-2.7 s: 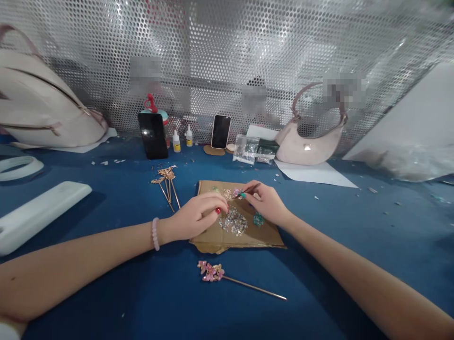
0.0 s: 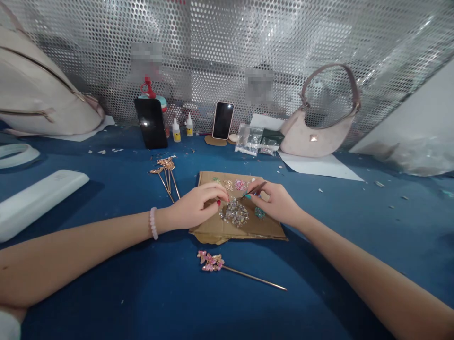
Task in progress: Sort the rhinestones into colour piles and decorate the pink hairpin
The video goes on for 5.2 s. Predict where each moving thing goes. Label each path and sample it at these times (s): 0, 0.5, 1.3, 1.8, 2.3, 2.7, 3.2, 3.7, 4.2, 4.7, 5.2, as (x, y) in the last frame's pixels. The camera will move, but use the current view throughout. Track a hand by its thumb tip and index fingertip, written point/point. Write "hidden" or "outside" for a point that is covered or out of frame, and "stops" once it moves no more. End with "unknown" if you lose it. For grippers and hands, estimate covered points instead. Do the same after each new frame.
metal tweezers: (251, 192) (246, 191) (248, 190) (246, 193) (245, 194) (244, 194) (243, 195) (243, 195) (243, 183) (243, 184) (247, 193)
left hand: (216, 202)/(228, 205) (215, 204)/(225, 209) (215, 207)/(227, 208) (211, 211)/(226, 208) (213, 212)/(228, 207) (215, 211)/(228, 205) (213, 206)/(226, 202) (213, 206)/(225, 202) (214, 201)/(223, 197) stops
right hand: (251, 195)/(247, 196) (249, 192)/(245, 192) (247, 194)/(243, 192) (245, 197)/(243, 197) (245, 198)/(241, 197) (243, 197)/(241, 197) (244, 198)/(241, 198) (242, 197)/(242, 198) (244, 186)/(243, 187) (244, 186)/(242, 186) (245, 196)/(244, 197)

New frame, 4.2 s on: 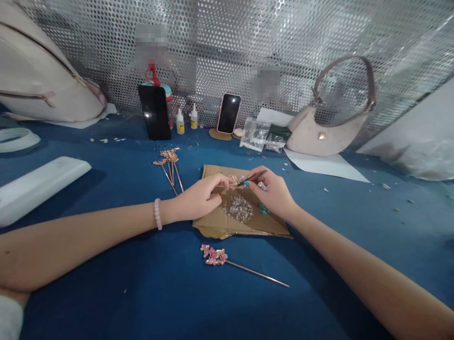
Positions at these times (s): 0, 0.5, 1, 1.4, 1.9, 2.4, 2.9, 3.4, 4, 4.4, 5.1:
metal tweezers: (248, 178) (249, 179) (252, 188) (251, 187) (252, 180) (250, 189) stops
right hand: (250, 182)/(249, 182) (249, 182)/(247, 182) (250, 192)/(249, 193) (250, 189)/(248, 188) (252, 182)/(249, 180) (248, 194)/(248, 193) stops

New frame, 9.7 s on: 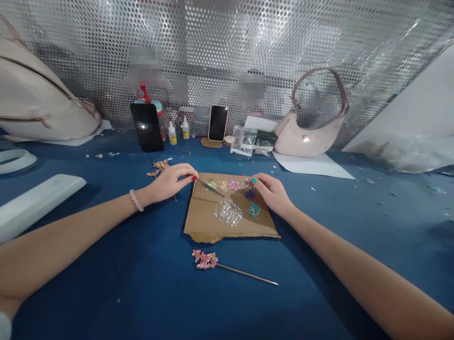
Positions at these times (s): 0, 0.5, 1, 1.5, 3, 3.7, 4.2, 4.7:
metal tweezers: (209, 187) (210, 189) (211, 190) (210, 189) (210, 185) (214, 190) (216, 189) (258, 204)
left hand: (197, 176)/(198, 181) (197, 178)/(199, 183) (197, 179)/(200, 183) (197, 179)/(199, 183) (196, 177)/(198, 179) (200, 182)/(204, 184) (201, 182)/(205, 185) (219, 206)/(221, 202)
right hand: (253, 179)/(249, 185) (254, 179)/(250, 186) (252, 179)/(249, 187) (252, 180)/(249, 188) (251, 182)/(249, 189) (250, 182)/(248, 189) (250, 185)/(245, 188) (242, 201)/(229, 209)

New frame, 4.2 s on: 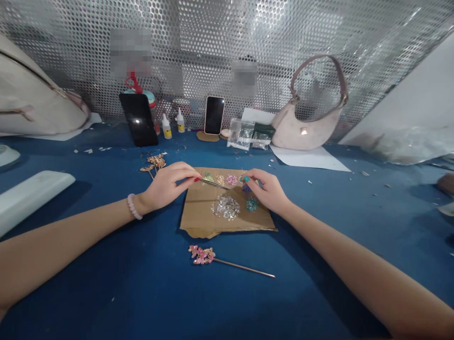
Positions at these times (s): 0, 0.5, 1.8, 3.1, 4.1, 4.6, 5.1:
metal tweezers: (212, 183) (256, 198) (246, 194) (236, 174) (247, 192) stops
left hand: (197, 177)/(202, 179) (216, 201)/(218, 197) (209, 216)/(213, 223) (206, 195)/(210, 200) stops
right hand: (248, 179)/(242, 182) (239, 195)/(226, 204) (243, 196)/(244, 198) (237, 173)/(237, 174) (242, 194)/(244, 195) stops

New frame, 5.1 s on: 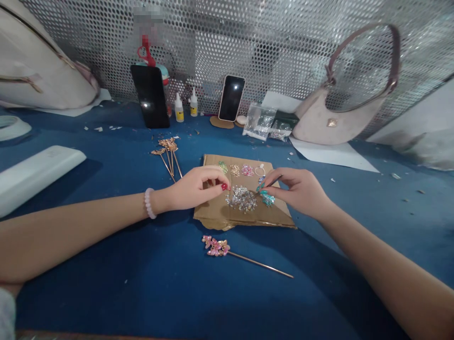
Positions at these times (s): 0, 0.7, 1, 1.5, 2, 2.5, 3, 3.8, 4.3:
metal tweezers: (267, 185) (254, 168) (258, 169) (267, 177) (263, 180) (266, 177) (270, 183) stops
right hand: (261, 187)/(263, 189) (255, 166)/(255, 166) (258, 168)/(259, 167) (265, 175)/(265, 178) (261, 182)/(260, 186) (265, 177)/(264, 180) (263, 189)/(261, 189) (258, 194)/(257, 194) (259, 193)/(258, 194)

